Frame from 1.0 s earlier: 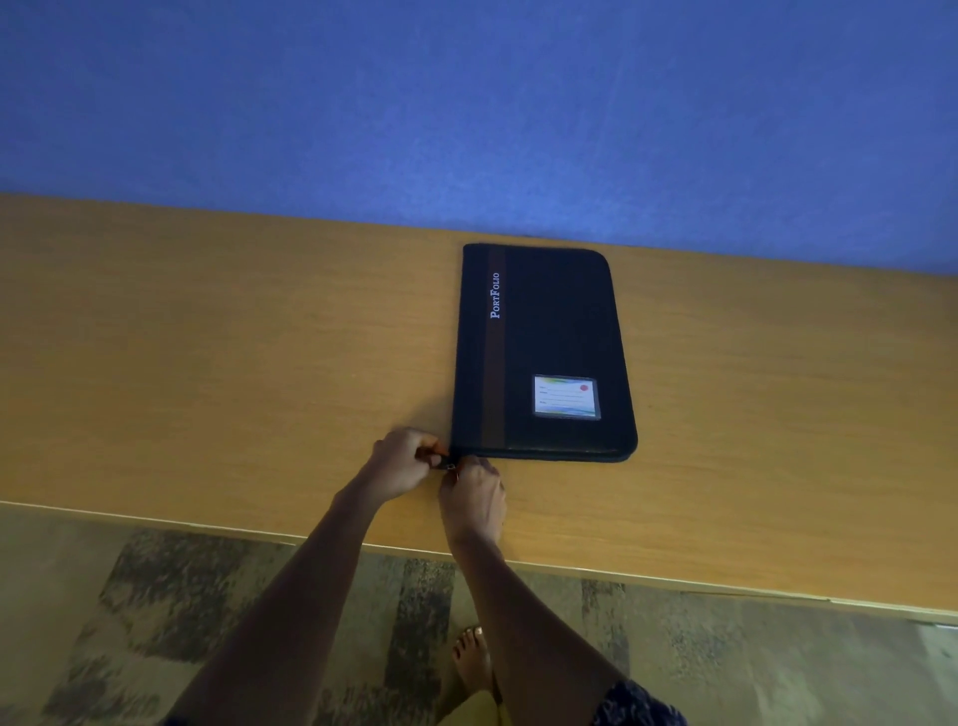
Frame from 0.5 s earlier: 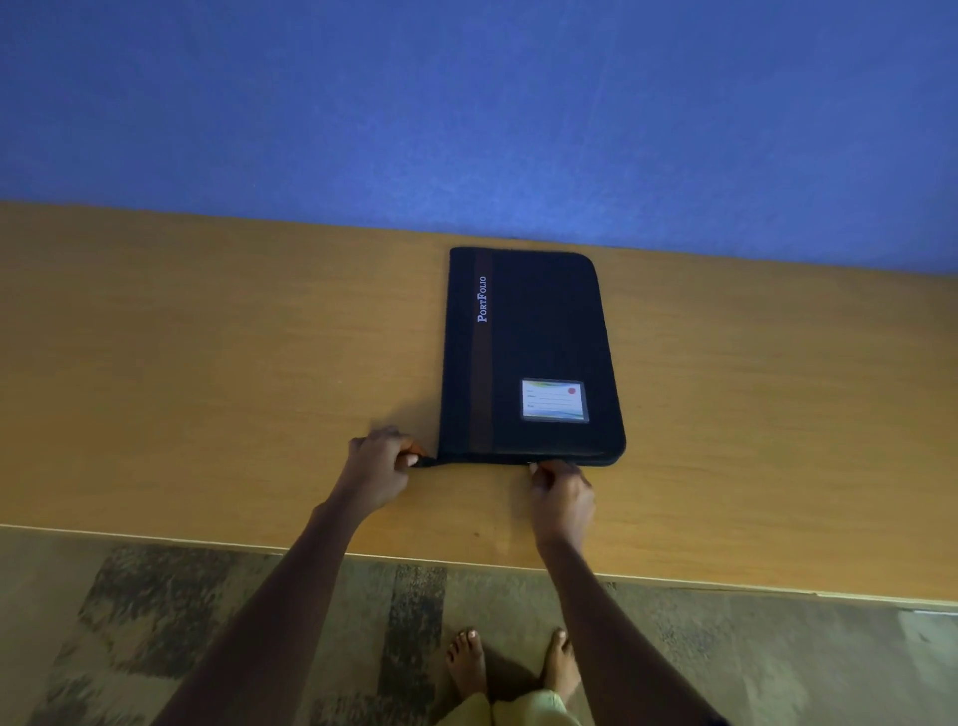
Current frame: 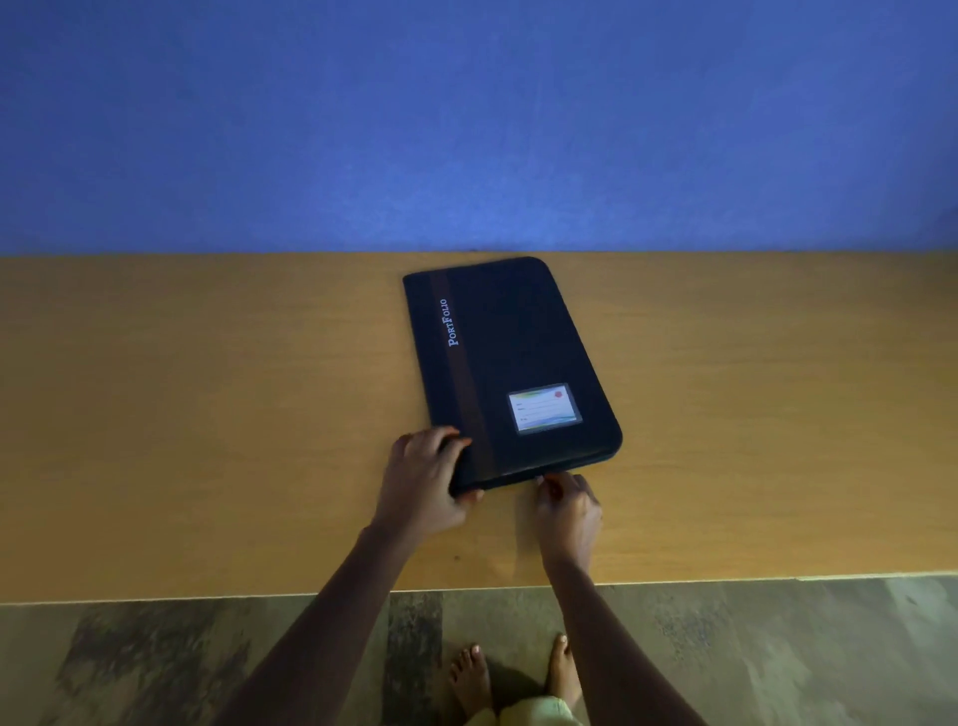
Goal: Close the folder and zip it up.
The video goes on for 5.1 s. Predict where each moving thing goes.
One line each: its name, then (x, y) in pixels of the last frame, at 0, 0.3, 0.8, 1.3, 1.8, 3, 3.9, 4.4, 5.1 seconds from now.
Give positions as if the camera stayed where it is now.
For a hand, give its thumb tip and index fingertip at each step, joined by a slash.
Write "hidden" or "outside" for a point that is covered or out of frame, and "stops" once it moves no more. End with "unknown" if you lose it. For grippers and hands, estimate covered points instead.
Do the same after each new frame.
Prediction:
left hand: (473, 500)/(458, 448) (500, 475)/(503, 440) (468, 494)/(478, 469) (568, 446)/(560, 428) (611, 387)/(598, 388) (567, 282)/(538, 270) (571, 287)/(554, 278) unknown
right hand: (546, 487)/(547, 482) (537, 490)/(537, 482) (598, 474)/(601, 473) (628, 462)/(622, 446) (622, 434)/(618, 430) (583, 296)/(580, 295) (495, 262)/(493, 267) (445, 266)/(439, 270) (576, 314)/(587, 313)

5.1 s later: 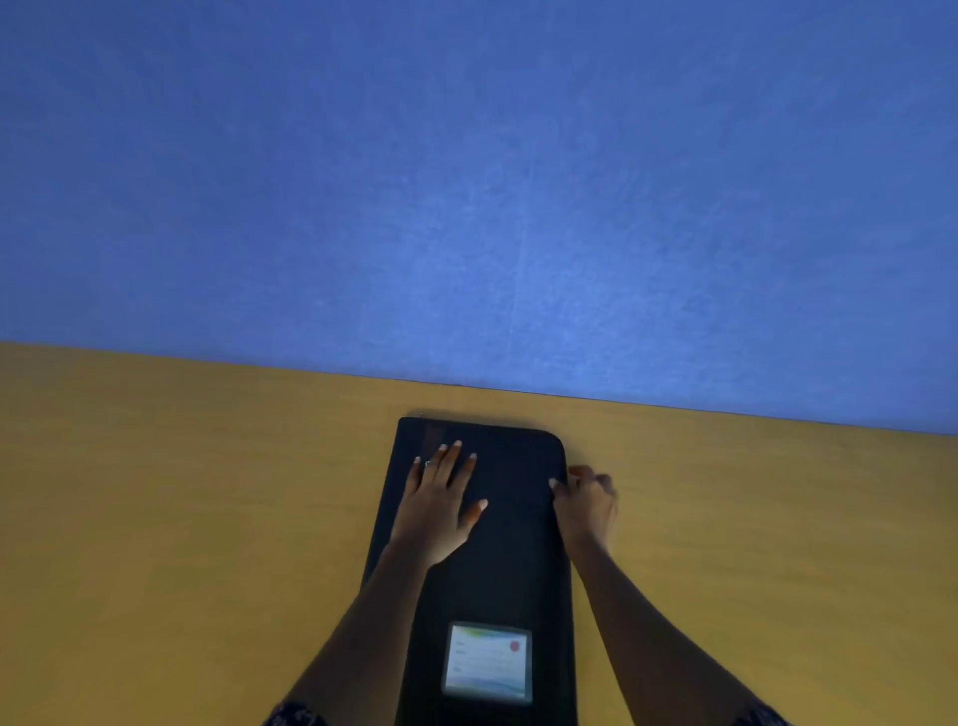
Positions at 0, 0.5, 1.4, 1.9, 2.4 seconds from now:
black zippered portfolio folder: (474, 566) (478, 573) (353, 529) (275, 505) (272, 504)
left hand: (480, 499)/(466, 451) (410, 538)/(377, 529) (262, 491)/(248, 490) (186, 476)/(185, 481) (186, 469)/(184, 467)
right hand: (556, 486)/(572, 482) (553, 564)/(569, 573) (427, 520)/(449, 535) (348, 489)/(375, 502) (341, 491)/(371, 501)

